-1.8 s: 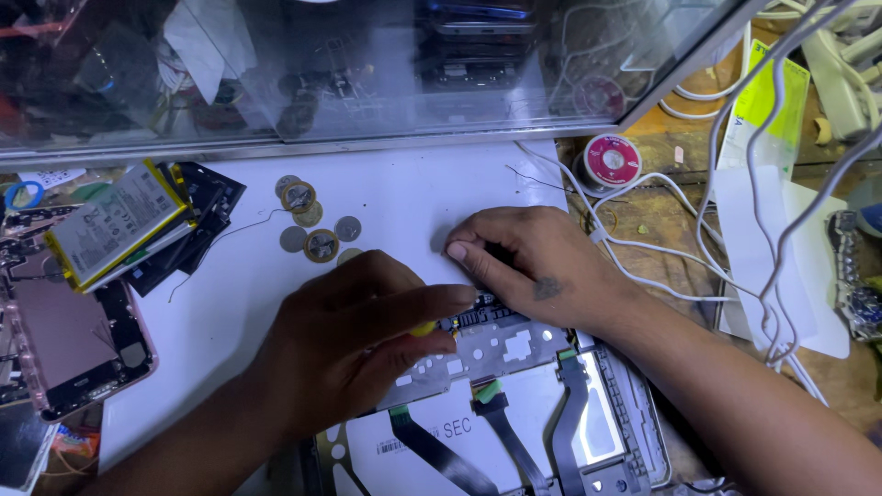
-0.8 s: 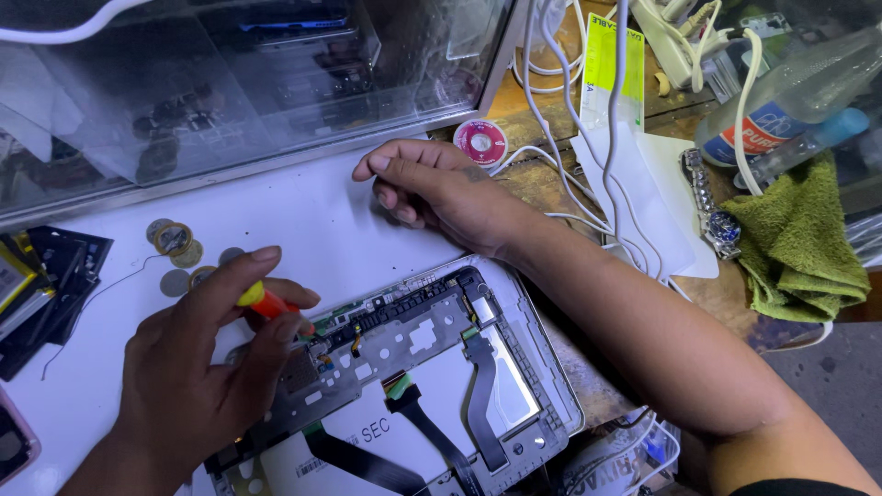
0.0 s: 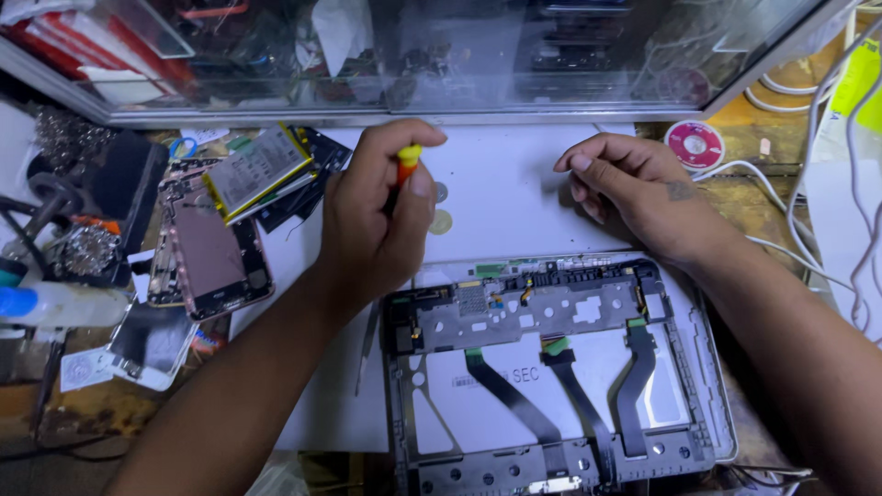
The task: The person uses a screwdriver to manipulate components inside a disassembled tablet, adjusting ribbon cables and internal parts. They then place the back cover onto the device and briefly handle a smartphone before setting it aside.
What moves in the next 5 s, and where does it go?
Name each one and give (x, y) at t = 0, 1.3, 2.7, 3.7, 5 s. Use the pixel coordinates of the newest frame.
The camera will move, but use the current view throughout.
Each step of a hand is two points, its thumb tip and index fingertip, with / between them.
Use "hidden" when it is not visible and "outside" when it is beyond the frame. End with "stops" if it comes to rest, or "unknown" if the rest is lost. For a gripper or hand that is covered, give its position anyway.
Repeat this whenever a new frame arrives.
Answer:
orange and yellow screwdriver: (405, 169) (393, 136) (468, 260) (470, 246) (416, 198)
opened tablet with ribbon cables: (544, 379) (544, 393) (542, 390) (538, 380) (582, 362)
left hand: (419, 174)/(427, 143) (410, 139)/(415, 93) (495, 276)/(498, 258) (494, 263)/(489, 248) (467, 200)/(449, 197)
right hand: (581, 165)/(565, 174) (482, 389)/(442, 345) (590, 294)/(599, 275) (527, 281)/(585, 268) (571, 259)/(596, 262)

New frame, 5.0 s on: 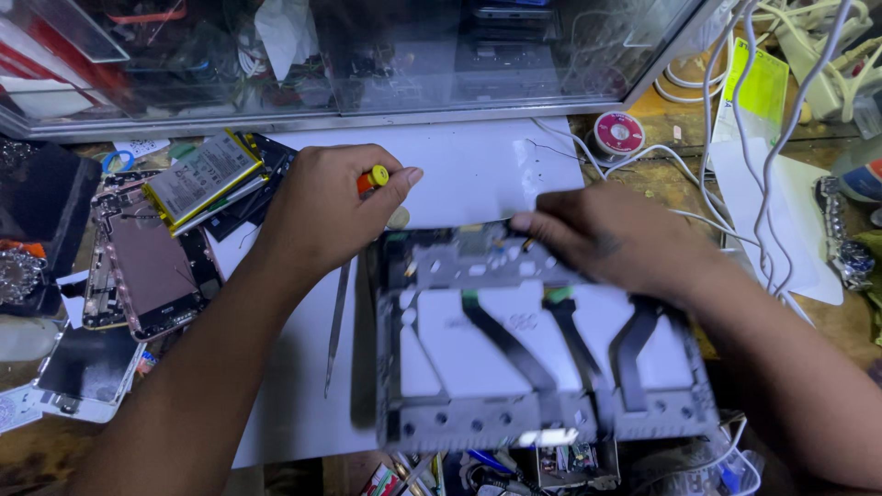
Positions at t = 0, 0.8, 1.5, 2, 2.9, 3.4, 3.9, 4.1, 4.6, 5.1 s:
orange and yellow screwdriver: (369, 180) (405, 218) (349, 183) (308, 151) (266, 140) (230, 140) (233, 137) (246, 134) (243, 127) (258, 128)
opened tablet with ribbon cables: (537, 331) (596, 218) (607, 200) (619, 195) (680, 207) (843, 156) (827, 162) (833, 164) (818, 158) (818, 154)
white tablet back cover: hidden (499, 344) (446, 297) (428, 230) (462, 167) (482, 115) (491, 121) (504, 119) (494, 105) (497, 130)
left hand: (417, 177)/(401, 180) (406, 253)/(406, 221) (394, 188)/(392, 189) (361, 139)/(355, 151) (328, 109)/(322, 114) (284, 102)/(276, 135) (287, 112)/(269, 141) (302, 105)/(282, 141) (299, 102)/(282, 134) (315, 103)/(298, 142)
right hand: (515, 226)/(538, 233) (623, 114)/(635, 124) (641, 95)/(628, 111) (649, 90)/(632, 103) (675, 95)/(635, 129) (695, 57)/(666, 97) (694, 60)/(665, 101) (693, 61)/(666, 102) (696, 59)/(671, 104) (697, 63)/(676, 108)

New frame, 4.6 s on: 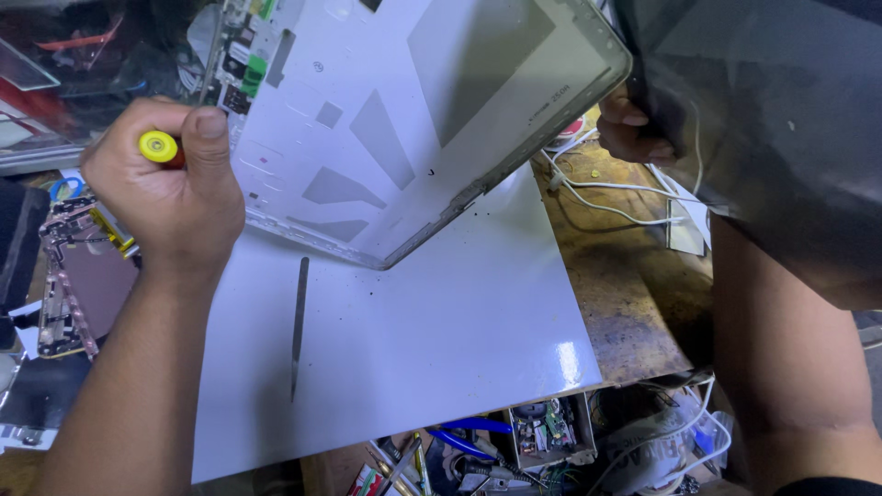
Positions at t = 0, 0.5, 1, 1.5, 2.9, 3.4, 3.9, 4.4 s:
orange and yellow screwdriver: (163, 149) (181, 148) (267, 177) (314, 209) (105, 432) (140, 387) (165, 372) (180, 378)
opened tablet with ribbon cables: (765, 131) (767, 126) (667, 231) (449, 348) (458, 339) (449, 342) stops
white tablet back cover: (407, 107) (420, 133) (400, 252) hidden hidden hidden hidden hidden
left hand: (216, 119)/(211, 151) (235, 118)/(229, 157) (318, 176)/(303, 170) (349, 218)/(350, 203) (142, 403)/(146, 387) (109, 389)/(156, 355) (141, 369)/(174, 345) (156, 367)/(198, 352)
right hand: (636, 38)/(618, 85) (640, 42)/(625, 88) (585, 107)/(572, 151) (421, 232)/(465, 237) (419, 331)/(405, 223) (410, 322)/(404, 226) (408, 318)/(414, 229) (410, 319)/(414, 231)

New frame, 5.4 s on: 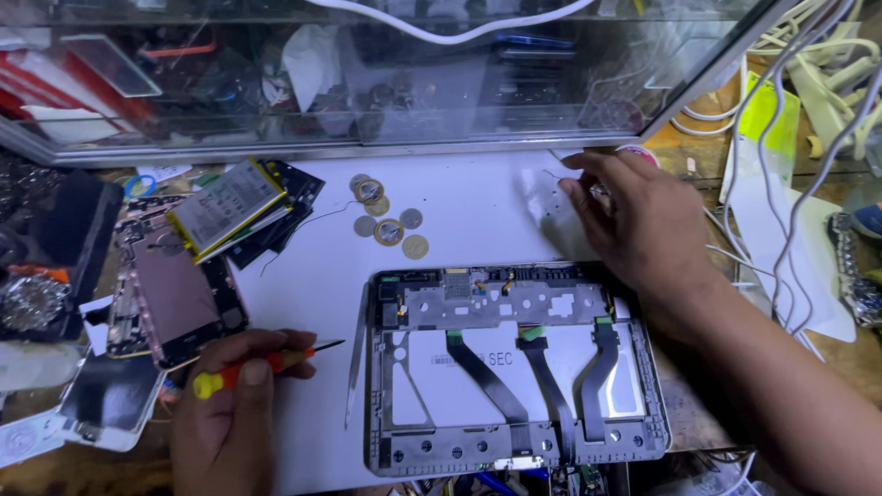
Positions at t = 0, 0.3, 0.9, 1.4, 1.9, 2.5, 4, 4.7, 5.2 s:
orange and yellow screwdriver: (265, 365) (262, 363) (265, 356) (270, 358) (270, 357) (338, 314) (363, 152) (373, 163) (396, 187)
left hand: (260, 361)/(275, 340) (260, 356)/(279, 335) (259, 349)/(271, 331) (263, 351)/(278, 333) (263, 346)/(284, 331) (366, 315)/(357, 295) (375, 148)/(353, 122) (376, 150)/(357, 129) (407, 181)/(382, 146)
right hand: (567, 187)/(570, 163) (580, 176)/(579, 163) (581, 183)/(569, 172) (577, 186)/(569, 174) (574, 184)/(566, 173) (568, 181)/(565, 173) (563, 173)/(562, 166) (567, 172)/(565, 162) (530, 238)/(519, 224)

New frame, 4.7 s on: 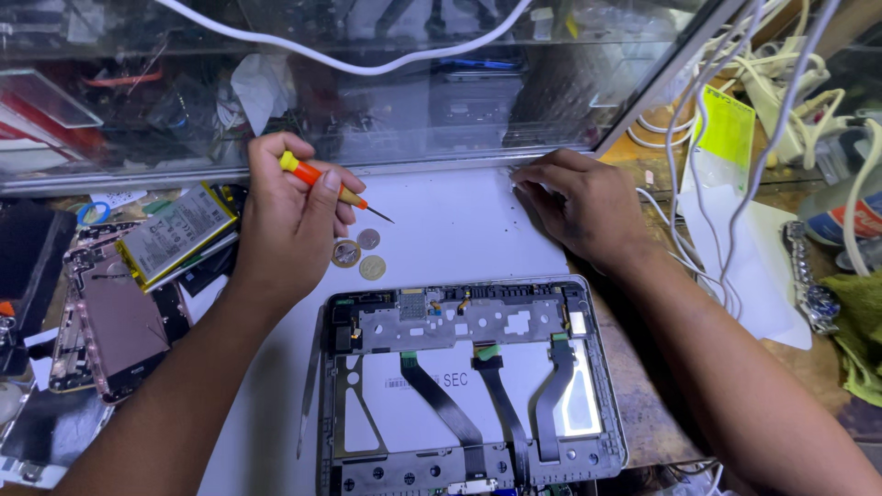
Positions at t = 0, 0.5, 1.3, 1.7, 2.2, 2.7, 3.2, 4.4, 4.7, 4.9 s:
orange and yellow screwdriver: (328, 185) (348, 209) (350, 254) (329, 374) (366, 403) (368, 404) (375, 423) stops
left hand: (330, 172)/(311, 152) (358, 203)/(334, 169) (349, 223)/(346, 196) (312, 361)/(305, 315) (366, 396)/(342, 348) (372, 399)/(347, 361) (388, 425)/(349, 375) (385, 417)/(352, 375) stops
right hand: (521, 189)/(519, 180) (483, 255)/(471, 242) (483, 279)/(472, 264) (467, 291)/(462, 279) (464, 292)/(456, 282) (460, 297)/(455, 287) (452, 336)/(454, 322) (452, 434)/(473, 394) (455, 438)/(474, 397) (458, 438)/(471, 410)

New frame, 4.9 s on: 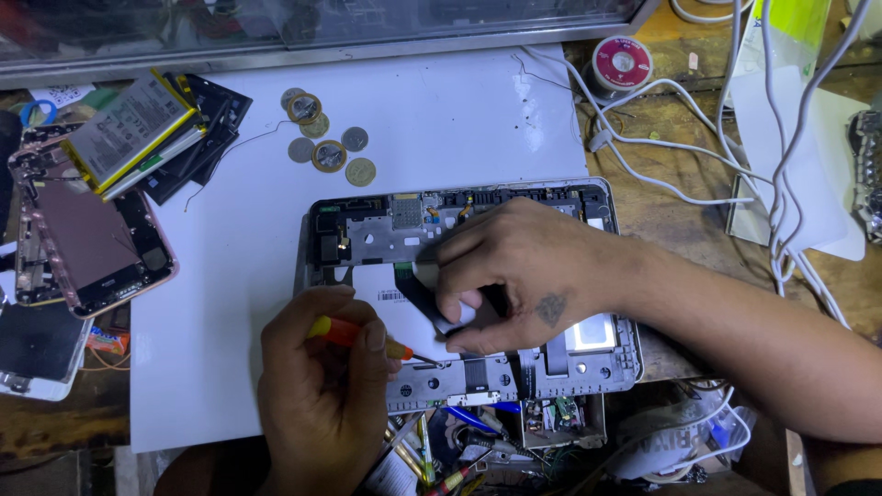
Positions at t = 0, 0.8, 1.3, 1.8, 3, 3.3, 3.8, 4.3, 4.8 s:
orange and yellow screwdriver: (367, 339) (370, 330) (369, 328) (366, 331) (354, 332) (349, 333) (347, 332) (358, 327) (365, 333)
left hand: (380, 330)/(340, 287) (377, 323)/(343, 281) (375, 320)/(340, 278) (375, 324)/(335, 279) (367, 323)/(316, 282) (362, 324)/(314, 284) (360, 320)/(312, 285) (369, 318)/(329, 276) (377, 326)/(332, 286)
right hand: (456, 350)/(471, 321) (474, 371)/(457, 357) (477, 381)/(448, 355) (480, 385)/(443, 359) (474, 361)/(451, 357) (463, 368)/(446, 359) (472, 389)/(463, 361) (481, 377)/(446, 356) (474, 368)/(445, 346)

